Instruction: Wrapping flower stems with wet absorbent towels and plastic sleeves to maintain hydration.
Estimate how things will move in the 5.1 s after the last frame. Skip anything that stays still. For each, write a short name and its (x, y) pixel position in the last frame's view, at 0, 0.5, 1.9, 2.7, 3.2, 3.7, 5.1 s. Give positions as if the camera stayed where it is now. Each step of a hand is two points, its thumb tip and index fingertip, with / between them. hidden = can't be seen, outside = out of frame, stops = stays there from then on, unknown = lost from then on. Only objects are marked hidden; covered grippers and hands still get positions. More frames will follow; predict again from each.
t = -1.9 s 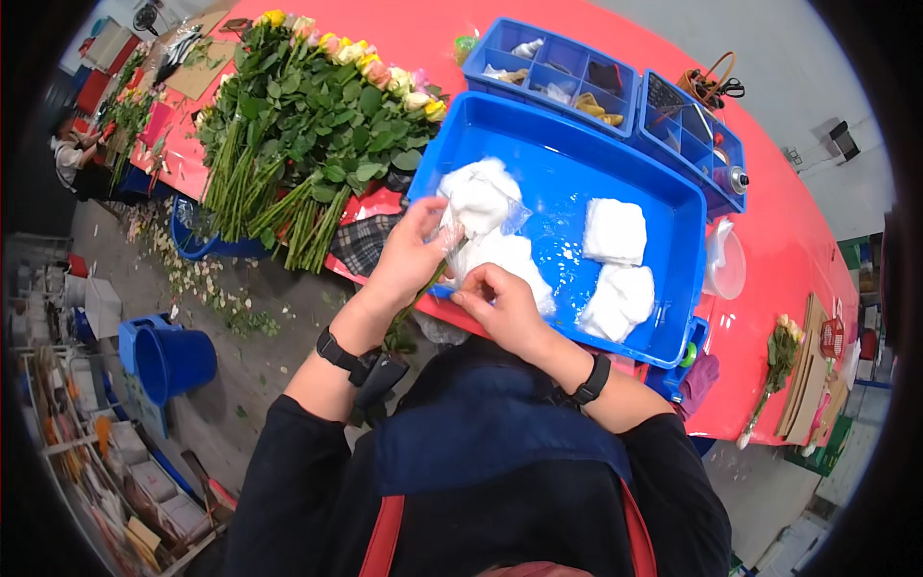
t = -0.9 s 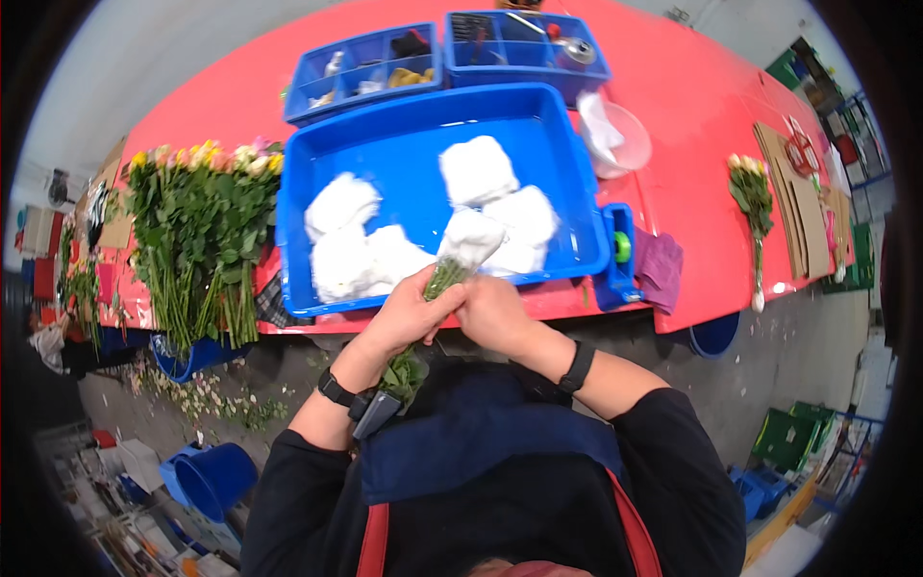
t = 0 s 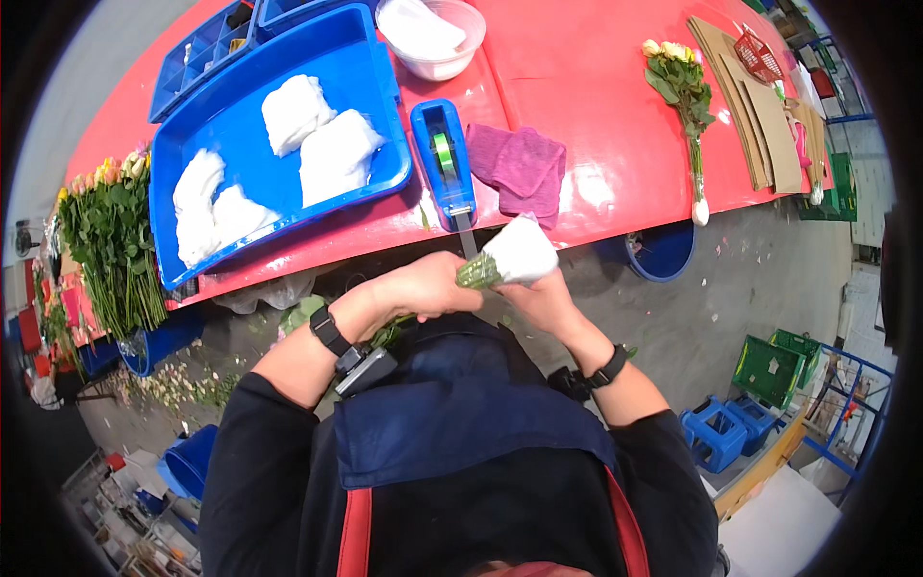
rose bunch with white wrapped stem ends: (397, 306) (378, 318) (330, 345) (271, 303) (585, 34) (672, 105) (511, 59)
left hand: (483, 302)/(468, 307) (448, 299)/(433, 299) (373, 320)/(359, 301) (392, 239)/(376, 240) (561, 236)/(590, 210) (223, 291)/(214, 278) (72, 324)/(74, 322)
right hand: (493, 286)/(493, 272) (474, 262)/(467, 244) (346, 258)/(345, 262) (418, 268)/(401, 236) (616, 185)/(623, 181) (659, 195)/(662, 191) (133, 344)/(117, 316)

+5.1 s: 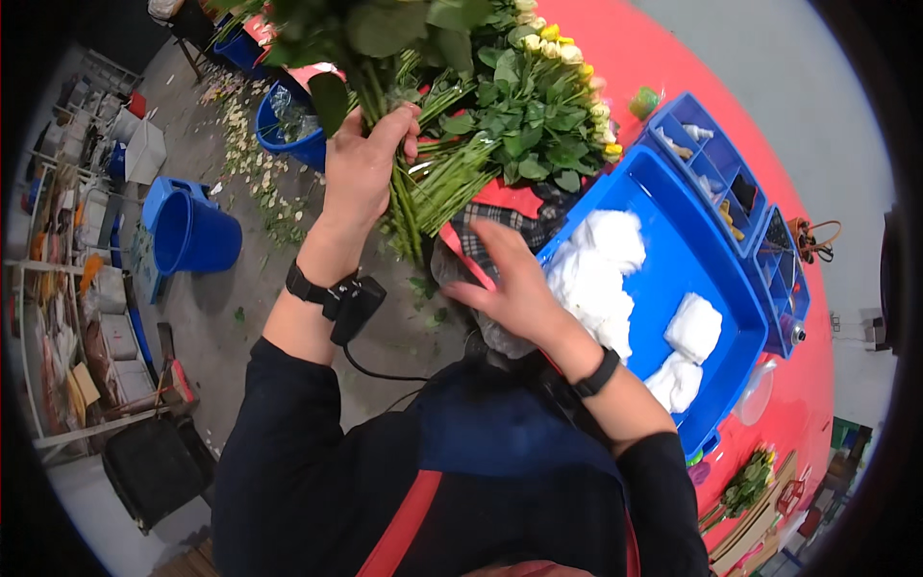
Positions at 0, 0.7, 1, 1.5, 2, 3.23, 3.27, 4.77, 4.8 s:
bunch of pink, yellow and cream roses: (368, 72) (253, 278) (202, 322) (298, 318) (445, 382) (553, 361) (556, 365) (580, 386) (579, 385)
white wet towel: (674, 384) (674, 384) (674, 384) (674, 384) (674, 384) (665, 306) (653, 305) (639, 322) (634, 320)
left hand: (406, 114)/(407, 114) (338, 283)/(341, 283) (287, 318)/(298, 325) (413, 404)/(393, 364) (520, 395)/(507, 381) (615, 346)/(596, 346) (619, 347)/(603, 346) (626, 336)/(624, 350) (626, 334)/(622, 348)
right hand: (455, 291)/(473, 232) (416, 343)/(411, 330) (483, 358)/(467, 323) (473, 386)/(485, 373) (568, 372)/(571, 354) (684, 347)/(699, 327) (670, 353)/(685, 331) (643, 336)/(631, 330) (638, 339)/(627, 330)

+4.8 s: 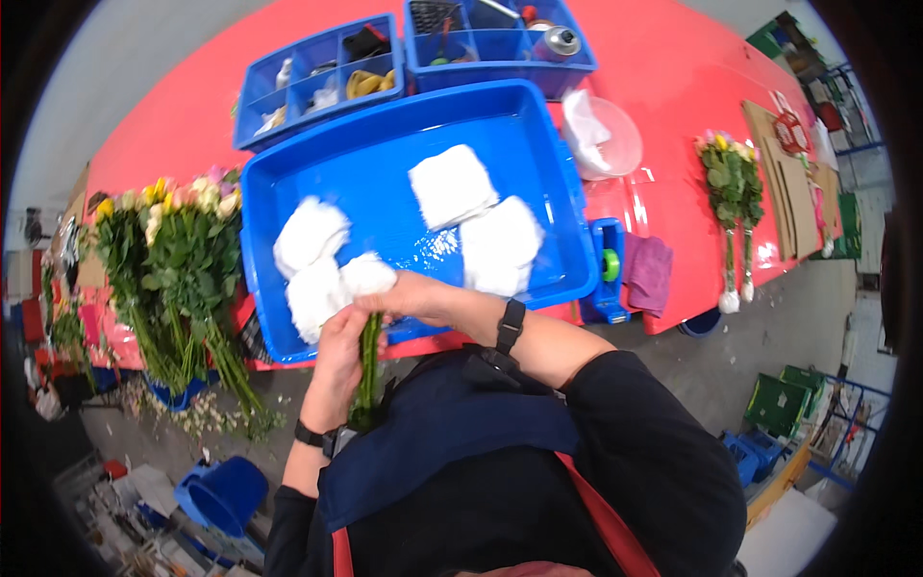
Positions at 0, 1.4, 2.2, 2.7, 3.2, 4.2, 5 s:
bunch of pink, yellow and cream roses: (366, 382) (394, 395) (427, 404) (409, 405) (369, 410) (385, 404) (456, 405)
white wet towel: (368, 276) (398, 286) (442, 286) (417, 299) (401, 312) (385, 278) (534, 317)
clear plastic sleeve: hidden (584, 126) (587, 129) (582, 131) (439, 313) (386, 292) (518, 327)
left hand: (359, 304)/(377, 311) (390, 305)/(403, 303) (433, 305)/(444, 304) (408, 316)/(421, 311) (397, 329)/(409, 318) (377, 352)/(388, 339) (520, 362)/(509, 348)
right hand: (363, 300)/(367, 292) (590, 163)/(597, 155) (605, 156)/(608, 152) (588, 151)/(586, 146) (437, 293)/(432, 291) (376, 393)/(376, 383) (513, 380)/(513, 375)

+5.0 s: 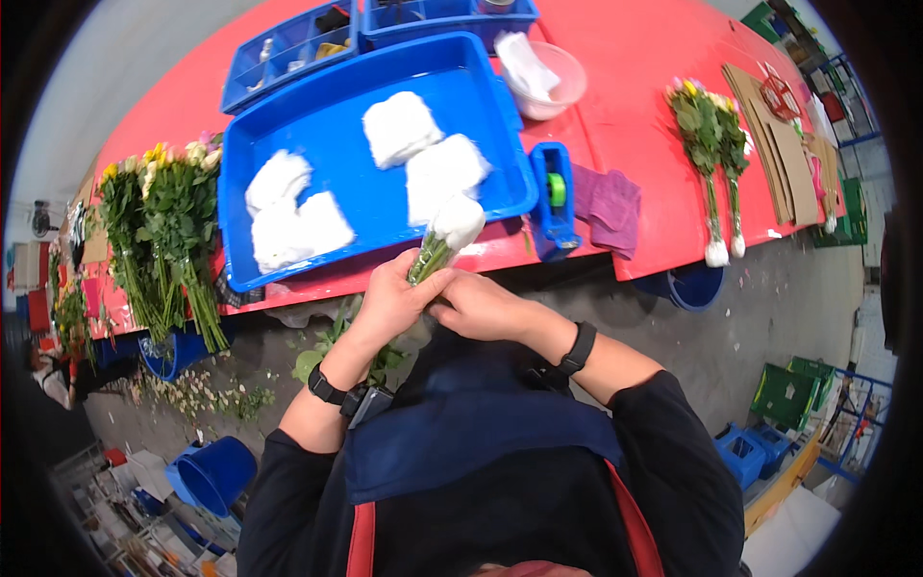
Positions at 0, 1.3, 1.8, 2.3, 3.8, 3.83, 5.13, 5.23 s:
bunch of pink, yellow and cream roses: (382, 320) (665, 334) (654, 381) (714, 374) (729, 151) (720, 145) (343, 196) (343, 196)
white wet towel: (457, 221) (553, 241) (563, 255) (573, 271) (716, 254) (713, 251) hidden hidden
clear plastic sleeve: (447, 238) (545, 252) (557, 267) (569, 282) (717, 248) (714, 245) hidden hidden
left hand: (446, 271)/(439, 262) (539, 292)/(522, 288) (532, 321)/(520, 315) (552, 322)/(543, 328) (328, 312)/(319, 303) (307, 314)/(300, 308) (161, 340)/(174, 340) (180, 350)/(188, 353)
right hand: (446, 299)/(448, 296) (559, 281)/(560, 282) (537, 280)/(528, 290) (561, 297)/(559, 297) (714, 210)/(724, 213) (715, 209)/(725, 210) (213, 347)/(212, 330) (216, 349)/(218, 334)

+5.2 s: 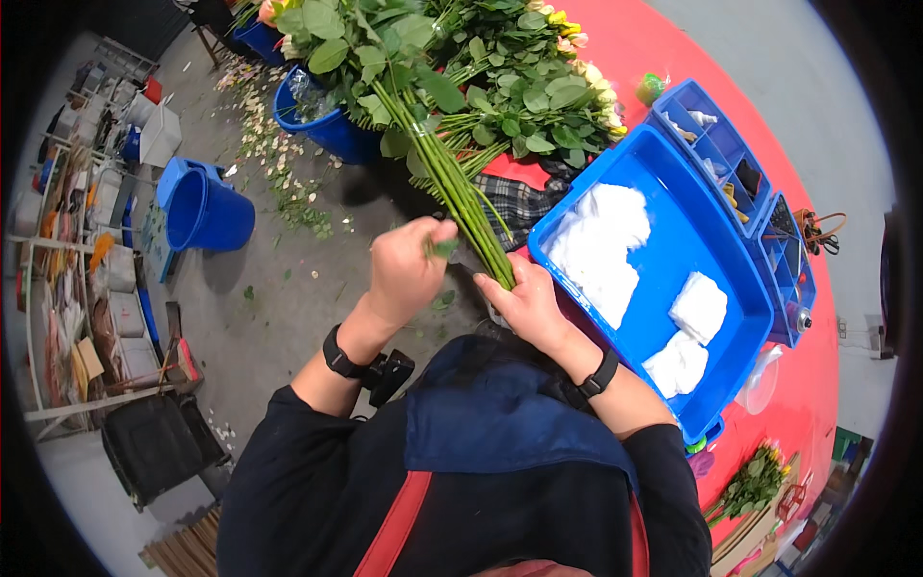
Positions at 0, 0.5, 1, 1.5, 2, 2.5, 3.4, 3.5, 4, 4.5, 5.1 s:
bunch of pink and cream roses: (407, 115) (389, 179) (402, 218) (426, 236) (401, 222) (364, 172) (345, 188) (332, 184) (362, 227) (443, 313) (550, 345)
left hand: (456, 235)/(451, 239) (485, 275)/(483, 256) (492, 339)/(494, 323) (494, 367)/(509, 336) (487, 311)/(484, 319) (462, 246)/(461, 257) (468, 326)/(465, 328) (462, 311)/(459, 312) (471, 336)/(468, 316) (527, 328)/(506, 316) (603, 344)/(584, 339)
right hand: (482, 279)/(491, 265) (489, 310)/(507, 300) (489, 325)/(493, 318) (498, 358)/(520, 361) (501, 349)/(515, 358) (492, 298)/(496, 293) (484, 363)/(490, 358) (474, 344)/(479, 326) (496, 325)/(507, 308) (616, 322)/(614, 316) (681, 368)/(682, 371)

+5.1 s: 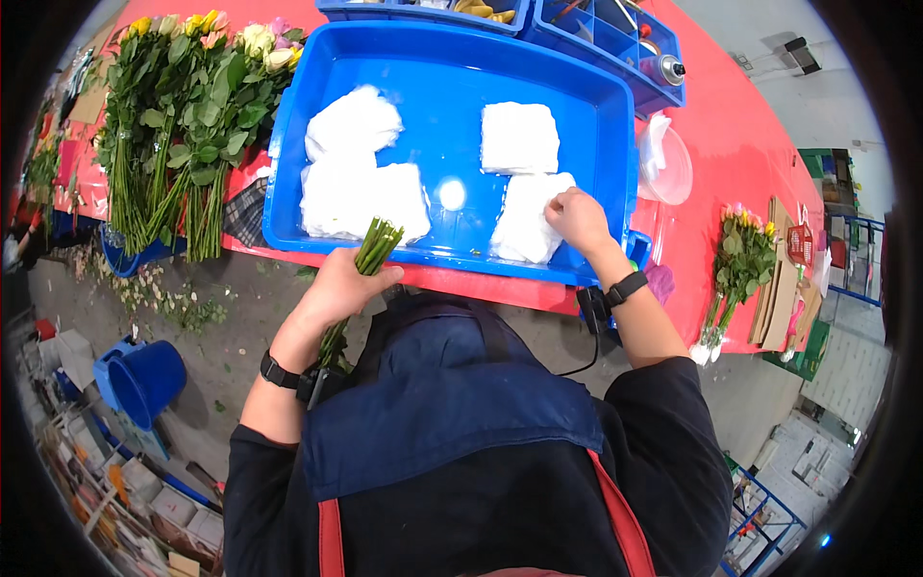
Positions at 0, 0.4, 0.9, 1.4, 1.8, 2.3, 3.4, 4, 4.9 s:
bunch of pink and cream roses: (340, 317) (342, 310) (359, 290) (335, 295) (313, 297) (300, 309) (311, 319) (314, 320) (301, 311)
white wet towel: (534, 216) (578, 186) (412, 218) (378, 221) (395, 182) (418, 143) (361, 234) (349, 239) (359, 231)
left hand: (399, 272)/(376, 282) (401, 252)/(390, 256) (404, 223)/(401, 221) (369, 219)/(366, 221) (329, 228)/(324, 224) (358, 232)/(342, 241) (358, 250)/(346, 250) (339, 237)/(327, 244) (339, 239)/(329, 244)
right hand: (551, 211)/(557, 211) (596, 185)/(588, 181) (423, 211)/(417, 206) (392, 202)/(382, 194) (470, 147)/(444, 144) (443, 130)/(440, 116) (371, 210)/(365, 208) (369, 212)/(359, 210) (328, 198)/(336, 198)

